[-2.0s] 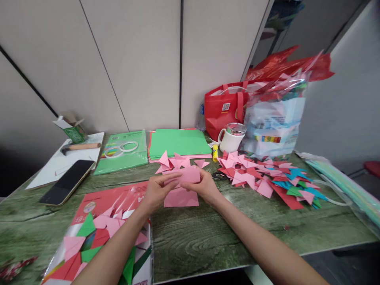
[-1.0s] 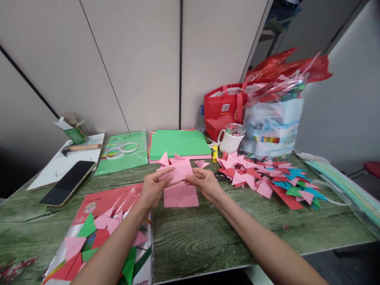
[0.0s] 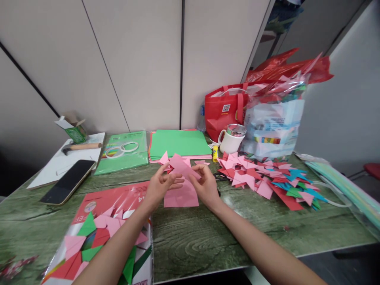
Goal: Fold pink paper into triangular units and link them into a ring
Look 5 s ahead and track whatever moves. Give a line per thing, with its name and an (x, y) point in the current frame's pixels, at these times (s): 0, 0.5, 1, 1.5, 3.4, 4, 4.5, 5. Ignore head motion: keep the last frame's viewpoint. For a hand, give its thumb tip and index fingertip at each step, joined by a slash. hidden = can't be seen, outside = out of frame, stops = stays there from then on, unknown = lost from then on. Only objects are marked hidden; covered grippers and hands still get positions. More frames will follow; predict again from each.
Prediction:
pink origami paper: (182, 168) (178, 177) (185, 173) (186, 170) (182, 173) stops
left hand: (174, 173)/(169, 162) (178, 178)/(175, 167) (175, 177)/(175, 160) (180, 190)/(190, 178) (180, 182)/(177, 173) (181, 183)/(177, 175) (181, 183)/(178, 177) (182, 184)/(180, 182)
right hand: (190, 175)/(192, 171) (177, 195)/(178, 172) (192, 171)/(189, 166) (190, 179)/(189, 163) (181, 191)/(181, 181) (182, 188)/(181, 181) (181, 187)/(184, 183) (181, 186)/(184, 177)

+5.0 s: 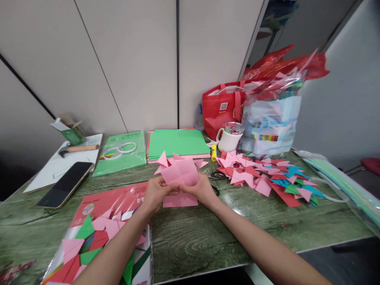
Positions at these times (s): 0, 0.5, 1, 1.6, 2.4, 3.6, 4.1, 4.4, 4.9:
left hand: (180, 184)/(178, 181) (175, 180)/(172, 177) (175, 177)/(174, 178) (175, 179)/(171, 163) (174, 178)/(174, 167) (183, 185)/(182, 177) (183, 184)/(183, 176) (184, 185)/(183, 176) (181, 183)/(180, 175)
right hand: (180, 186)/(182, 177) (185, 188)/(181, 176) (180, 187)/(181, 178) (186, 178)/(191, 175) (178, 185)/(179, 183) (183, 179)/(190, 179) (183, 178)/(186, 180) (183, 178)/(186, 180) (183, 180)/(182, 176)

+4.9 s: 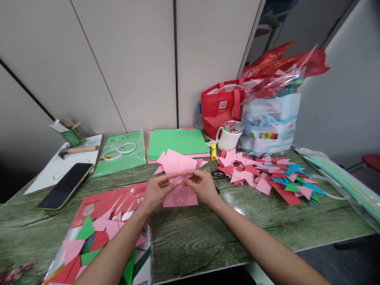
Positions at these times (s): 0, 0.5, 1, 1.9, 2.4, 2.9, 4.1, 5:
pink origami paper: (179, 166) (176, 166) (181, 171) (179, 170) (181, 172) (182, 172) (181, 172) (181, 179)
left hand: (180, 183)/(180, 174) (176, 183)/(176, 173) (172, 177)/(172, 169) (172, 177)/(173, 166) (180, 184)/(178, 169) (181, 185)/(179, 171) (181, 183)/(179, 172) (173, 182)/(175, 171)
right hand: (183, 179)/(181, 176) (194, 170)/(190, 169) (189, 180)/(182, 173) (178, 187)/(178, 183) (181, 180)/(187, 178) (181, 180)/(185, 179) (182, 183)/(182, 178) (192, 169)/(189, 166)

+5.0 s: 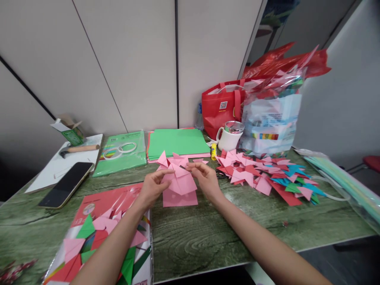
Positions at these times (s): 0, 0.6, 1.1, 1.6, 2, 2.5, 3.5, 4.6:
pink origami paper: (181, 179) (179, 176) (174, 176) (175, 178) (176, 179) (178, 173) stops
left hand: (173, 182)/(175, 171) (172, 176)/(172, 167) (172, 177)/(170, 166) (174, 180)/(172, 167) (176, 184)/(175, 169) (178, 182)/(179, 171) (180, 185)/(179, 168) (178, 180)/(180, 172)
right hand: (192, 169)/(189, 166) (186, 175)/(182, 173) (187, 185)/(177, 175) (180, 192)/(177, 185) (178, 198)/(177, 190) (181, 182)/(186, 179) (181, 182)/(181, 176) (182, 181)/(181, 176)

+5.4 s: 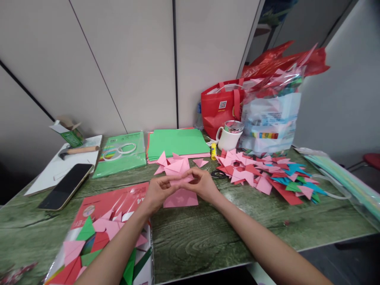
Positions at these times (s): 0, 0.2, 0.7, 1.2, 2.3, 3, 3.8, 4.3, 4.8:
left hand: (183, 187)/(183, 178) (181, 187)/(181, 178) (176, 183)/(176, 175) (177, 183)/(175, 166) (176, 184)/(177, 171) (177, 182)/(173, 169) (170, 176)/(172, 170) (178, 185)/(179, 176) (177, 184)/(176, 179)
right hand: (180, 186)/(182, 179) (183, 183)/(182, 178) (186, 179)/(183, 175) (185, 181)/(184, 173) (185, 181)/(181, 171) (186, 176)/(188, 172) (184, 178)/(182, 168) (186, 182)/(180, 175) (181, 186)/(180, 178)

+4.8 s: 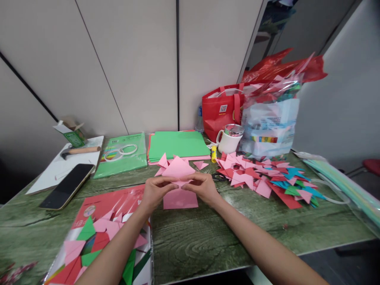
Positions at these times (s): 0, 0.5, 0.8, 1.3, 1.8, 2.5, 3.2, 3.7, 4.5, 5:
pink origami paper: (179, 170) (179, 170) (178, 170) (179, 171) (179, 173) (179, 174) (178, 175) (176, 174) (180, 181) (178, 183)
left hand: (178, 185)/(177, 181) (180, 184)/(179, 183) (179, 182)/(178, 179) (180, 182)/(177, 179) (179, 182)/(176, 174) (181, 184)/(179, 179) (180, 184)/(177, 181) (176, 181)/(173, 178) (174, 177)/(174, 169) (177, 181)/(177, 176)
right hand: (181, 187)/(181, 180) (181, 184)/(183, 182) (182, 182)/(185, 182) (182, 182)/(190, 180) (181, 182)/(185, 181) (181, 182)/(184, 182) (179, 188)/(182, 183) (181, 184)/(182, 181) (185, 179)/(187, 174) (184, 182)/(186, 174)

